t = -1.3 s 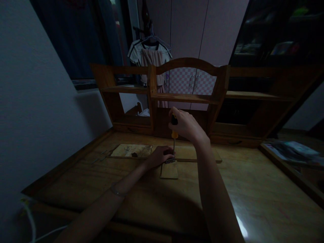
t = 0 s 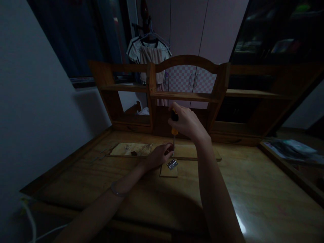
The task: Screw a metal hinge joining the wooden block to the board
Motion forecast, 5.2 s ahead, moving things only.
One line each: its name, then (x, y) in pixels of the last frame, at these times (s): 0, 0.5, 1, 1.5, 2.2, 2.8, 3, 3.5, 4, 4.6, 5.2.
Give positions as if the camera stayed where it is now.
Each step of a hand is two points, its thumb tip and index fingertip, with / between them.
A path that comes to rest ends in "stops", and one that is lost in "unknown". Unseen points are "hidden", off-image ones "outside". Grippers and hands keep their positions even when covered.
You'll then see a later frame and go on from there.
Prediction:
yellow and black screwdriver: (175, 131) (175, 131) (174, 131) (174, 132) (174, 133) (176, 135) (176, 134) (175, 134) (183, 125) (199, 119) (203, 119)
left hand: (174, 153)/(174, 150) (175, 153)/(173, 153) (174, 154)/(173, 154) (175, 155)/(173, 154) (173, 155)/(173, 154) (170, 153)/(173, 155) (173, 156)/(174, 154) (175, 155)/(173, 155) (175, 153)/(173, 153) (110, 140)/(108, 141) (137, 143)/(136, 142)
right hand: (173, 119)/(171, 112) (172, 120)/(171, 112) (172, 119)/(171, 112) (172, 121)/(170, 114) (173, 121)/(171, 116) (173, 123)/(175, 119) (172, 122)/(175, 118) (171, 122)/(174, 118) (185, 111)/(187, 110) (204, 102)/(207, 100) (210, 100)/(215, 97)

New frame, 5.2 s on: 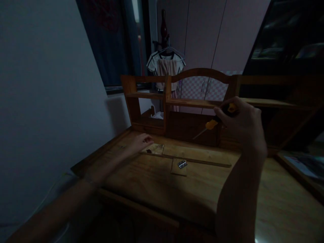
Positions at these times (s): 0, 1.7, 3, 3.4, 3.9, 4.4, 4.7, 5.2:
yellow and black screwdriver: (212, 124) (215, 124) (126, 154) (126, 158) (126, 162) stops
small square wooden block: (179, 168) (166, 166) (111, 158) (110, 160) stops
long wooden board: (175, 153) (175, 153) (175, 153) (175, 153) (174, 154) (178, 149) (153, 139) (125, 149)
left hand: (153, 142)/(152, 141) (167, 167)/(165, 165) (105, 156)/(102, 157) (125, 146)/(129, 142) (177, 161)/(178, 148) (183, 158)/(186, 144) (163, 147)/(166, 137) (134, 151)/(137, 142)
right hand: (217, 110)/(221, 107) (222, 109)/(225, 108) (125, 162)/(123, 160) (128, 170)/(128, 162) (250, 210)/(245, 211) (261, 216)/(254, 218) (261, 217)/(254, 220) (258, 217)/(252, 220)

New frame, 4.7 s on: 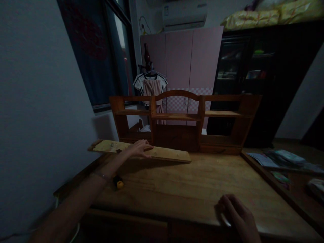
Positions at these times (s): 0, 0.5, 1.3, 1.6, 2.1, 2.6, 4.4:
long wooden board: (142, 151) (114, 165) (115, 162) (115, 162) (115, 162) (115, 162) (127, 152)
left hand: (151, 157)/(154, 148) (123, 165)/(127, 156) (176, 158)/(176, 161) (172, 155)/(168, 163) (174, 157)/(170, 167) (173, 156)/(169, 166) (138, 159)/(142, 147)
right hand: (225, 200)/(224, 205) (224, 200)/(223, 205) (219, 183)/(219, 192) (188, 156)/(189, 161) (186, 160)/(187, 166) (184, 163)/(186, 168) (196, 152)/(196, 155)

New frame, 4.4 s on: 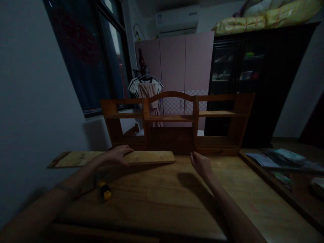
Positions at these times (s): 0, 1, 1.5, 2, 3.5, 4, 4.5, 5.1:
small square wooden block: (87, 186) (87, 186) (85, 185) hidden (168, 187) stops
long wooden board: (115, 158) (168, 171) stops
left hand: (128, 165)/(134, 152) (140, 165)/(140, 159) (91, 188)/(89, 176) unknown
right hand: (191, 155)/(191, 158) (180, 177)/(181, 167) (180, 177)/(181, 167) (180, 176)/(181, 167) (181, 167)/(180, 162) (181, 167)/(180, 165) (181, 166)/(180, 164) (178, 185)/(175, 164)

